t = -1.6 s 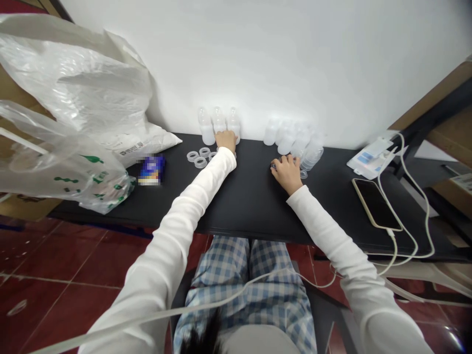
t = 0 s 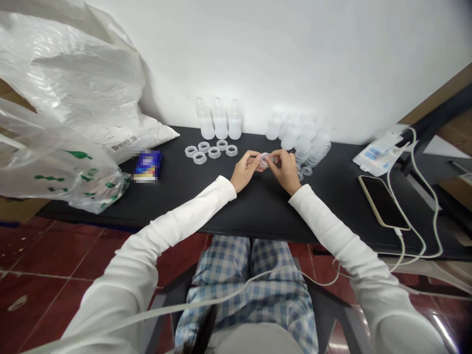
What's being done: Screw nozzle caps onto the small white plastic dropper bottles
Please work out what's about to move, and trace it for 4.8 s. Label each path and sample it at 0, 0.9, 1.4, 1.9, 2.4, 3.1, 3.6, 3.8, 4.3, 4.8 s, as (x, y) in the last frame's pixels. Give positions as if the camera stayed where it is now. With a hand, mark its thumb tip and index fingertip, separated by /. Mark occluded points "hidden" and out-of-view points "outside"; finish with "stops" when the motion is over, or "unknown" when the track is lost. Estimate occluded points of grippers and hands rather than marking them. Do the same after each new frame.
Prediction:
left hand: (263, 155)/(260, 157) (264, 156)/(258, 159) (266, 159)/(256, 162) (263, 160)/(255, 164) (263, 160)/(257, 161) (261, 163)/(256, 164) (261, 164)/(258, 161) (264, 162)/(259, 158) (263, 164)/(258, 159) (260, 165)/(258, 160)
right hand: (266, 156)/(267, 158) (263, 158)/(263, 157) (261, 160)/(264, 161) stops

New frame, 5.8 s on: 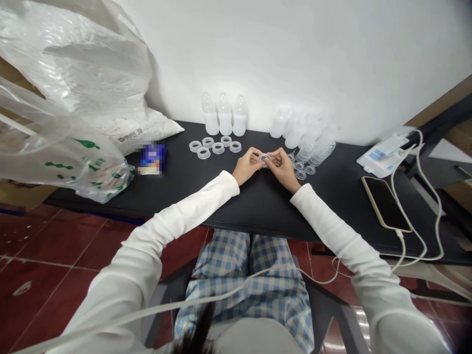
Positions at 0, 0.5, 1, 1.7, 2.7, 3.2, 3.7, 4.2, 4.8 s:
translucent screw collar ring: (264, 159) (263, 158) (264, 160) (265, 156) (307, 149) (274, 151) (266, 155) (270, 158) (266, 163)
clear silicone nozzle: (264, 158) (263, 157) (264, 158) (269, 151) (310, 147) (280, 150) (273, 155) (277, 159) (274, 166)
white plastic bottle: (278, 126) (278, 126) (278, 126) (278, 126) (276, 130) (253, 153) (248, 156) stops
left hand: (262, 163)/(261, 156) (263, 162)/(261, 155) (266, 159)/(261, 156) (265, 155)/(262, 150) (279, 137)/(270, 130) (248, 161)/(248, 148) (241, 139)/(242, 152) (248, 152)/(247, 149) (243, 147)/(244, 147)
right hand: (264, 159)/(269, 157) (262, 160)/(269, 157) (265, 157)/(269, 157) (273, 153)/(271, 150) (300, 141)/(303, 144) (280, 148)/(282, 146) (270, 159)/(270, 156) (277, 156)/(275, 149) (262, 171)/(268, 162)

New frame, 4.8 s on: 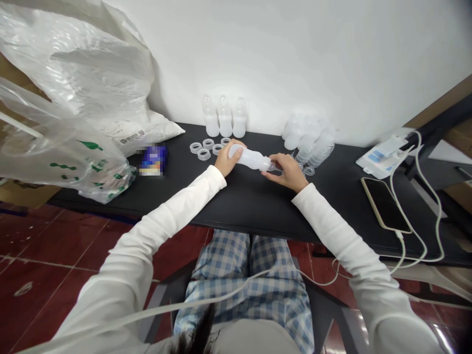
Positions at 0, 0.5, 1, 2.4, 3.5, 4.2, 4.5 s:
translucent screw collar ring: (265, 164) (276, 158) (274, 152) (269, 149) (275, 161) (279, 138) (271, 135)
clear silicone nozzle: (273, 167) (282, 159) (281, 153) (278, 148) hidden (285, 135) (276, 133)
white plastic bottle: (247, 157) (255, 157) (254, 153) (251, 152) (258, 162) (267, 143) (262, 138)
clear dome cover cap: hidden hidden hidden (295, 148) (282, 160) (286, 135) (277, 132)
left hand: (242, 148)/(244, 148) (254, 170)/(252, 148) (253, 165)/(252, 143) (250, 161)/(249, 145) (261, 170)/(260, 156) (268, 149)/(264, 136) (262, 140)/(264, 136)
right hand: (261, 172)/(268, 163) (278, 152)/(282, 169) (273, 153)/(274, 149) (301, 144)/(301, 141) (282, 144)/(280, 157) (284, 153)/(283, 158) (277, 163)/(284, 173)

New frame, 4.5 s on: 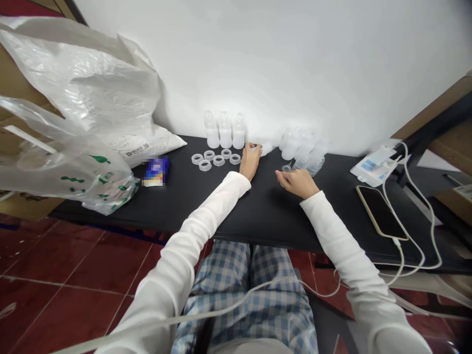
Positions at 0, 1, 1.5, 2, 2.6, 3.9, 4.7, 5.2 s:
translucent screw collar ring: (268, 147) (271, 149) (254, 148) (256, 141) (256, 129) stops
clear silicone nozzle: (274, 145) (275, 145) (249, 144) (255, 135) (257, 122) stops
white plastic bottle: (260, 149) (262, 156) (265, 153) (259, 149) (255, 143) stops
clear dome cover cap: (274, 144) (276, 144) (248, 144) (255, 134) (257, 121) stops
translucent screw collar ring: (235, 158) (235, 158) (235, 158) (235, 158) (235, 158) (265, 166) (266, 169) (266, 170)
clear silicone nozzle: hidden (280, 173) (276, 170) (275, 171) (274, 172) (272, 168) (268, 169) (267, 170)
left hand: (260, 151)/(262, 147) (255, 155)/(255, 154) (257, 160)/(254, 156) (259, 148)/(251, 144) (257, 139)/(252, 133) (263, 163)/(263, 161) (268, 171)/(265, 164) (269, 170)/(265, 165)
right hand: (275, 173)/(282, 182) (279, 173)/(276, 172) (277, 169)/(274, 169) (275, 170)/(273, 169) (275, 170)/(273, 170) (273, 167)/(271, 166) (267, 167)/(268, 168) (267, 167)/(269, 169)

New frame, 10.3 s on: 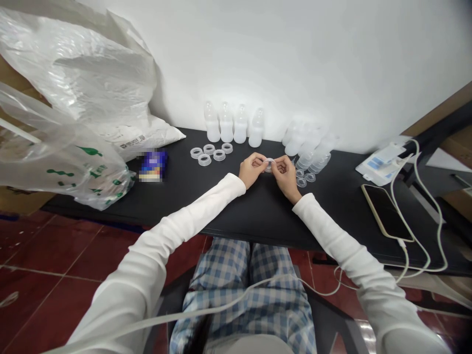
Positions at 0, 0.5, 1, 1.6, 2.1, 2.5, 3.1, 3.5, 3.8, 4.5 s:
translucent screw collar ring: (269, 164) (268, 164) (270, 161) (270, 162) (268, 160) (269, 162) (268, 160) (267, 162) (271, 161) (317, 160)
clear silicone nozzle: (270, 162) (269, 162) (270, 160) (270, 161) (268, 159) (269, 161) (268, 159) (271, 159) (275, 160) (322, 157)
left hand: (271, 162)/(266, 162) (269, 162)/(265, 161) (268, 165)/(266, 159) (268, 165)/(266, 162) (267, 163)/(266, 159) (266, 163)/(265, 161) (269, 162)/(264, 161) (266, 163)/(265, 157) (266, 162)/(269, 157) (295, 152)/(288, 143)
right hand: (270, 161)/(274, 165) (268, 162)/(273, 163) (268, 165)/(274, 162) (267, 163)/(275, 163) (270, 161)/(272, 160) (269, 161)/(273, 162) (269, 160)/(273, 160) (273, 159)/(270, 157) (277, 156)/(277, 160) (313, 150)/(315, 152)

